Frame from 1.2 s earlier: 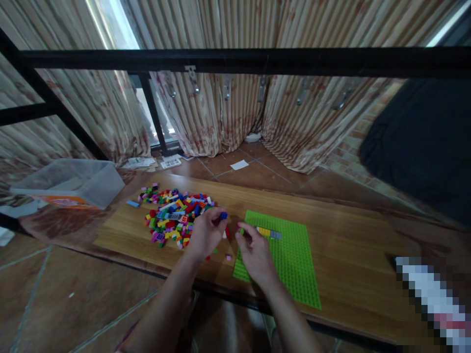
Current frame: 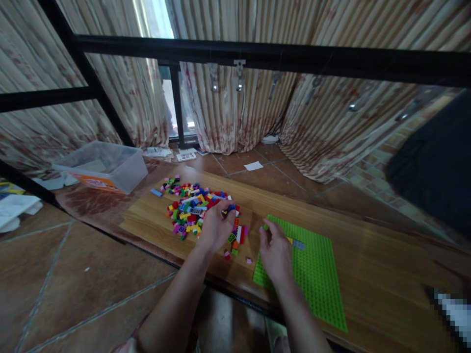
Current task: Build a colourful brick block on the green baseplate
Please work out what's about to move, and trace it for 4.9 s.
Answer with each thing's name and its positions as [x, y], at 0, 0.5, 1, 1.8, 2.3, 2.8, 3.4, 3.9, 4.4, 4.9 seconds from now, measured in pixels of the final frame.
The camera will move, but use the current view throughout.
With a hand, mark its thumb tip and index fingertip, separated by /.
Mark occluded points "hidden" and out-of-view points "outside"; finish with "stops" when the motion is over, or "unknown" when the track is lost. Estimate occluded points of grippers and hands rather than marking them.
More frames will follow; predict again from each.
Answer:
dark blue brick: [230, 209] [247, 216] [269, 236] [271, 238] [273, 239] [273, 240] [273, 240] [273, 242] [271, 237] [289, 242]
small lime green brick: [266, 227] [310, 233] [323, 248] [308, 246] [306, 246] [306, 245] [307, 246] [306, 249] [306, 247] hidden
left hand: [234, 211]/[237, 204] [251, 220]/[255, 213] [271, 241]/[281, 230] [273, 244]/[279, 233] [274, 246]/[281, 236] [274, 246]/[280, 234] [273, 247]/[280, 235] [273, 247]/[280, 236] [272, 244]/[279, 233] [288, 244]/[293, 236]
right hand: [263, 228]/[261, 219] [310, 233]/[306, 225] [314, 247]/[310, 239] [310, 249]/[304, 239] [307, 250]/[302, 238] [308, 250]/[301, 237] [308, 250]/[301, 236] [306, 252]/[295, 236] [307, 253]/[302, 232] [311, 251]/[298, 246]

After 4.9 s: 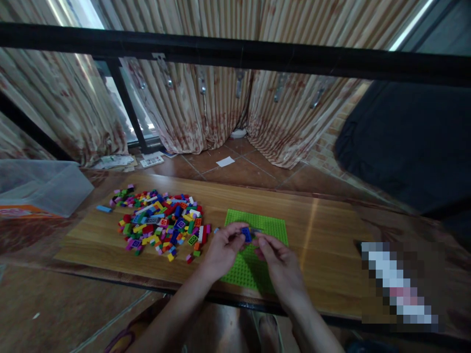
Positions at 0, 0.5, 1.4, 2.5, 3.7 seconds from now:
dark blue brick: [246, 234] [257, 245] [265, 247] stops
left hand: [244, 236]/[250, 227] [256, 248]/[262, 241] [258, 261]/[265, 249] [261, 277]/[268, 257] [258, 268]/[267, 258]
right hand: [260, 239]/[254, 236] [262, 251]/[258, 242] [269, 246]/[270, 243] [265, 244]/[268, 245] [264, 242]/[270, 250]

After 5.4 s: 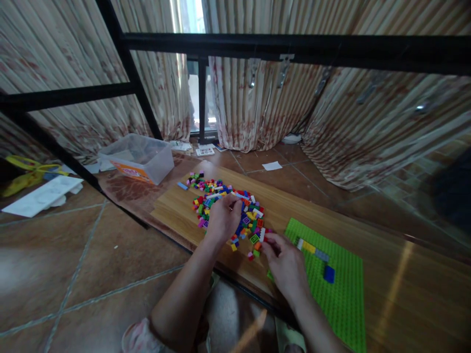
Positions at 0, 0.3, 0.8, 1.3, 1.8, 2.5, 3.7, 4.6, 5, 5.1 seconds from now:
dark green brick: hidden hidden [261, 222] [282, 232] [365, 256] [363, 276] [339, 274] [344, 277] stops
green baseplate: [324, 281] [324, 281] [324, 281] [324, 281] [324, 281] [327, 270] [333, 270] stops
left hand: [240, 203]/[243, 210] [243, 210]/[249, 212] [256, 214]/[258, 221] [263, 224]/[267, 232] [261, 226]/[267, 228] [314, 306]/[320, 282] [325, 274]/[324, 268] [327, 277]/[325, 271] [330, 273]/[327, 271] [330, 270]/[327, 274]
right hand: [265, 243]/[261, 238] [256, 233]/[257, 220] [257, 228]/[260, 218] [276, 240]/[278, 227] [356, 259]/[357, 246] [356, 278]/[350, 270] [340, 275]/[333, 269] [344, 273]/[338, 276] stops

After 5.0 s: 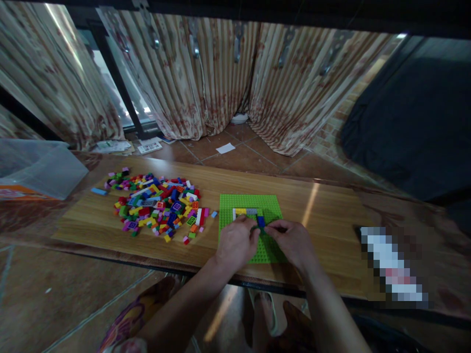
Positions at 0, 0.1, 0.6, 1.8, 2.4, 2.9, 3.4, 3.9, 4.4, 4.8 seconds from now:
long white brick: [234, 214] [234, 214] [234, 214] [234, 214] [234, 214] [234, 214] [234, 214] [235, 216] [234, 213] [203, 201]
left hand: [257, 231]/[256, 230] [256, 229]/[257, 233] [255, 229]/[256, 233] [253, 230]/[254, 236] [237, 216]/[244, 210] [229, 211]/[230, 201] [236, 218]/[234, 200] [234, 222]/[240, 208] [230, 218]/[237, 210] [200, 205]/[208, 199]
right hand: [267, 227]/[265, 230] [267, 227]/[265, 230] [269, 226]/[265, 231] [266, 228]/[263, 232] [282, 216]/[279, 219] [282, 211]/[279, 210] [274, 210]/[270, 209] [262, 216]/[260, 210] [258, 223]/[260, 212] [269, 217]/[268, 211]

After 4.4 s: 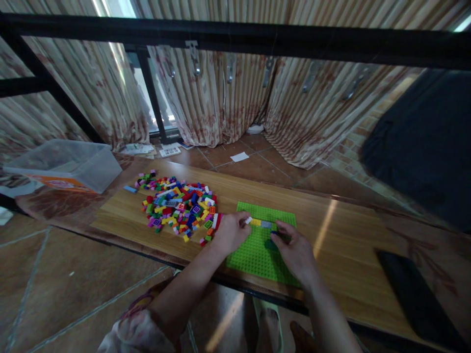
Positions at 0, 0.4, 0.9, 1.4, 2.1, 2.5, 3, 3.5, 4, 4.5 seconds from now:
long white brick: [248, 221] [220, 206] [228, 205] stops
lime green square brick: hidden [207, 228] [207, 228] [207, 228] [209, 227] [207, 225] [244, 212] [258, 230] [253, 227] [247, 226]
left hand: [245, 225]/[252, 218] [217, 209]/[225, 205] [201, 211]/[212, 202] [184, 201]/[194, 195] [181, 199]/[189, 196] [187, 200]/[196, 196] [211, 210]/[220, 208] [237, 228]/[246, 217] [243, 232]/[251, 217] [241, 231]/[249, 220]
right hand: [272, 233]/[274, 222] [284, 228]/[282, 222] [283, 220]/[279, 216] [223, 232]/[219, 229] [205, 230]/[208, 223] [205, 229]/[205, 222] [241, 217]/[241, 208] [258, 233]/[252, 222] [258, 229]/[255, 222] [254, 229]/[245, 226]

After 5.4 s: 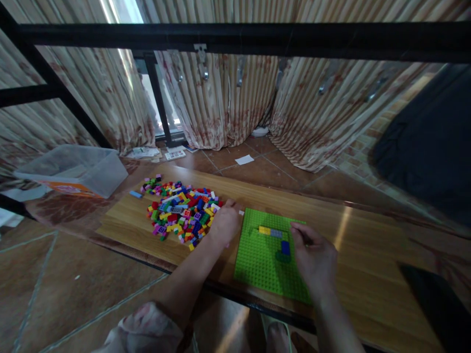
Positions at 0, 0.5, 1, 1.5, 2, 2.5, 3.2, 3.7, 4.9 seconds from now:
long white brick: [238, 211] [265, 224] [274, 232] [270, 236] stops
left hand: [234, 215]/[242, 212] [262, 223]/[263, 224] [268, 225]/[273, 226] [260, 228]/[266, 226] [265, 232]/[267, 228] [266, 231]/[267, 230] [264, 232]/[266, 231] [232, 214]/[236, 217] [217, 234]/[222, 229]
right hand: [294, 229]/[290, 227] [299, 229]/[292, 226] [282, 235]/[276, 234] [279, 238]/[275, 238] [281, 237]/[278, 236] [285, 233]/[285, 232] [281, 233]/[282, 232] [299, 227]/[295, 229] [289, 228]/[286, 229]

